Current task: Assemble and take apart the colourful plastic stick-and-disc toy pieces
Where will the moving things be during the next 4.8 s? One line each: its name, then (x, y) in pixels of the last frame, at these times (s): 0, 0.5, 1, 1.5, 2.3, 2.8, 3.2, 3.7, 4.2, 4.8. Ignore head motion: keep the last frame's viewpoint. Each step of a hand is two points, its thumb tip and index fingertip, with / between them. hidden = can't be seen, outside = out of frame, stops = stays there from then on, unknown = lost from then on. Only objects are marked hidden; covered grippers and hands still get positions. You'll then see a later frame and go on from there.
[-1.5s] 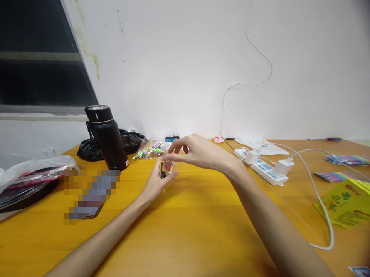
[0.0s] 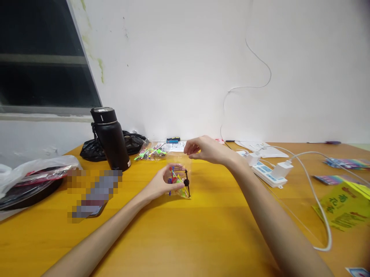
clear bag of toy pieces: (179, 178) (178, 179) (175, 178) (176, 182) (179, 182) (179, 183) (180, 183) (177, 179) (185, 169) (182, 167)
left hand: (184, 183)/(183, 168) (174, 165)/(175, 162) (172, 161)/(171, 155) (172, 161)/(173, 159) (170, 162)/(171, 162) (173, 161)/(174, 161) (174, 162)/(174, 162) (169, 159)/(170, 160) (175, 168)/(176, 164) (176, 171)/(177, 168)
right hand: (190, 156)/(185, 156) (187, 153)/(183, 152) (181, 152)/(178, 146) (186, 163)/(185, 161) (193, 160)/(191, 164) (190, 163)/(191, 160) (191, 163)/(192, 158) (178, 188)/(175, 174) (185, 170)/(184, 164) (182, 175)/(182, 167)

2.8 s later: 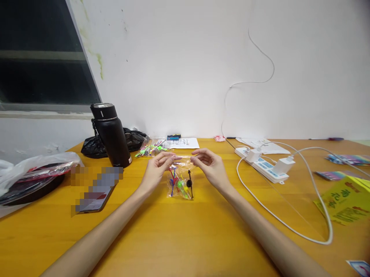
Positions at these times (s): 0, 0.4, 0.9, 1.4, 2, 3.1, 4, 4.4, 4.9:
clear bag of toy pieces: (181, 178) (182, 178) (179, 174) (186, 165) (183, 163) (209, 152) (216, 152) (215, 151) (219, 151)
left hand: (175, 157)/(176, 157) (176, 157)/(176, 158) (170, 155)/(171, 156) (177, 164)/(178, 160) (178, 167)/(179, 164) (173, 172)/(175, 170) (174, 173)/(177, 172) (174, 172)/(177, 171) (158, 147)/(156, 142)
right hand: (192, 158)/(192, 155) (193, 158)/(194, 154) (180, 183)/(177, 169) (187, 166)/(186, 160) (184, 171)/(184, 163) (212, 156)/(215, 153) (220, 159)/(224, 148) (218, 161)/(219, 149) (221, 155)/(226, 145)

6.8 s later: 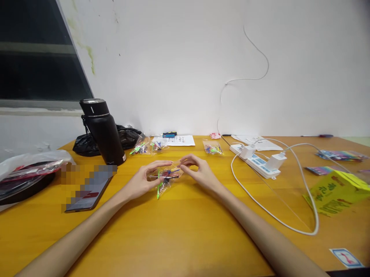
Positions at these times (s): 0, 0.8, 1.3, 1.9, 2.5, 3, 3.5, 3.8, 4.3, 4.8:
clear plastic toy bag: (168, 178) (172, 170) (165, 165) (166, 167) (166, 167) (157, 157) (154, 156) (163, 164) (170, 170) (166, 165)
green stick-and-disc toy piece: (160, 189) (166, 172) (157, 164) (160, 168) (162, 169) (149, 160) (147, 158) (158, 165) (164, 169) (175, 160)
black stick-and-disc toy piece: hidden hidden hidden hidden hidden (157, 161) (156, 158) (166, 165) (171, 173) (181, 162)
left hand: (167, 177)/(173, 165) (165, 171)/(159, 152) (161, 165)/(156, 152) (158, 162)/(159, 152) (160, 164)/(161, 154) (148, 155)/(149, 151) (144, 154)/(146, 149) (153, 158)/(157, 151) (159, 162)/(166, 157) (155, 159)/(160, 152)
right hand: (182, 167)/(182, 164) (188, 156)/(193, 150) (188, 163)/(188, 162) (183, 171)/(178, 164) (184, 173)/(179, 169) (193, 166)/(189, 163) (191, 164)/(187, 161) (187, 162)/(180, 161) (177, 176)/(168, 168) (186, 163)/(182, 162)

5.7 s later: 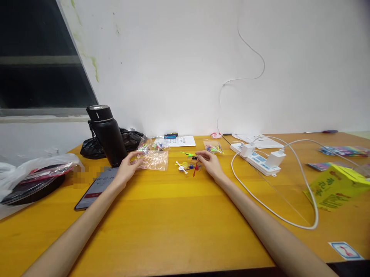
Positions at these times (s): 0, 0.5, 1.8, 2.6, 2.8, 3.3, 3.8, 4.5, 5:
white arrow toy stick: (182, 168) (182, 168) (182, 168) (182, 168) (182, 168) (176, 167) (179, 159) (180, 163) (178, 171)
white toy disc: (181, 168) (181, 168) (181, 168) (181, 168) (181, 168) (174, 168) (179, 160) (177, 164) (176, 171)
green stick-and-disc toy piece: (190, 155) (190, 155) (190, 160) (190, 160) (188, 161) (184, 175) (179, 180) (179, 180) hidden
blue stick-and-disc toy piece: (191, 167) (191, 167) (191, 167) (191, 167) (190, 167) (186, 179) (177, 183) stops
red stick-and-disc toy piece: (196, 167) (196, 167) (196, 167) (196, 167) (193, 170) (190, 182) (183, 193) stops
left hand: (146, 158)/(143, 152) (149, 162)/(144, 145) (150, 162)/(154, 153) (168, 172)/(176, 167) (178, 177)/(185, 171) (173, 172)/(176, 173) (172, 168)/(177, 166) (172, 169)/(173, 171) (176, 173)/(176, 168)
right hand: (198, 156)/(196, 155) (198, 156)/(195, 155) (196, 159)/(194, 159) (196, 158)/(192, 158) (193, 163)/(189, 160) (185, 172)/(182, 172) (180, 168)/(178, 167) (178, 166)/(175, 166) (177, 171)/(180, 175)

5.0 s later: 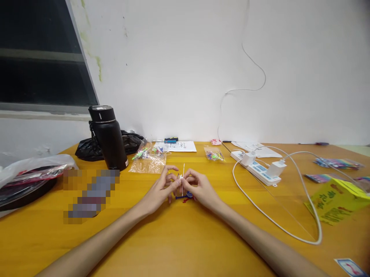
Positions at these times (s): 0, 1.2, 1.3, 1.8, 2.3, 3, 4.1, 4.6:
white arrow toy stick: (183, 178) (182, 185) (182, 185) (179, 180) (182, 182) (182, 185) (181, 171) (175, 175)
white toy disc: (180, 178) (179, 183) (179, 183) (176, 181) (178, 183) (179, 186) (172, 178) hidden
left hand: (181, 181)/(179, 175) (183, 185)/(185, 184) (183, 185)/(186, 185) (181, 180)/(181, 182) (181, 184)/(182, 188) (182, 188)/(186, 190) (177, 178)/(176, 180) (174, 172)/(169, 176)
right hand: (181, 179)/(184, 183) (182, 179)/(179, 180) (181, 179)/(178, 179) (181, 176)/(179, 176) (183, 180)/(181, 181) (183, 184)/(181, 185) (184, 178)/(178, 172) (182, 181)/(179, 178)

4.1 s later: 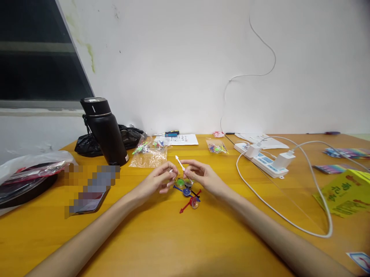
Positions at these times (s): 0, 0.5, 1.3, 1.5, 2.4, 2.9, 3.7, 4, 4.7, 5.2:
white arrow toy stick: (182, 165) (175, 170) (195, 156) (206, 159) (190, 159) stops
white toy disc: (172, 172) hidden hidden hidden (165, 173) (169, 170) (183, 174) (204, 156) (220, 162) hidden
yellow stick-and-disc toy piece: (175, 175) (175, 175) (175, 175) (175, 175) (175, 175) (175, 175) (175, 175) (175, 175) (175, 175) (168, 170)
left hand: (178, 172)/(176, 174) (175, 166)/(170, 170) (170, 164)/(171, 165) (170, 165)/(172, 166) (168, 177)/(171, 166) (171, 173)/(168, 170) (177, 174)/(182, 164) (172, 173)/(178, 166) (167, 178)/(180, 175) (170, 171)/(170, 168)
right hand: (185, 172)/(179, 165) (182, 175)/(180, 172) (205, 159)/(204, 161) (214, 160)/(213, 162) (201, 160)/(199, 160) (198, 157)/(194, 155) (186, 176)/(184, 173) (205, 158)/(204, 153) (216, 160)/(218, 154) (203, 162)/(199, 161)

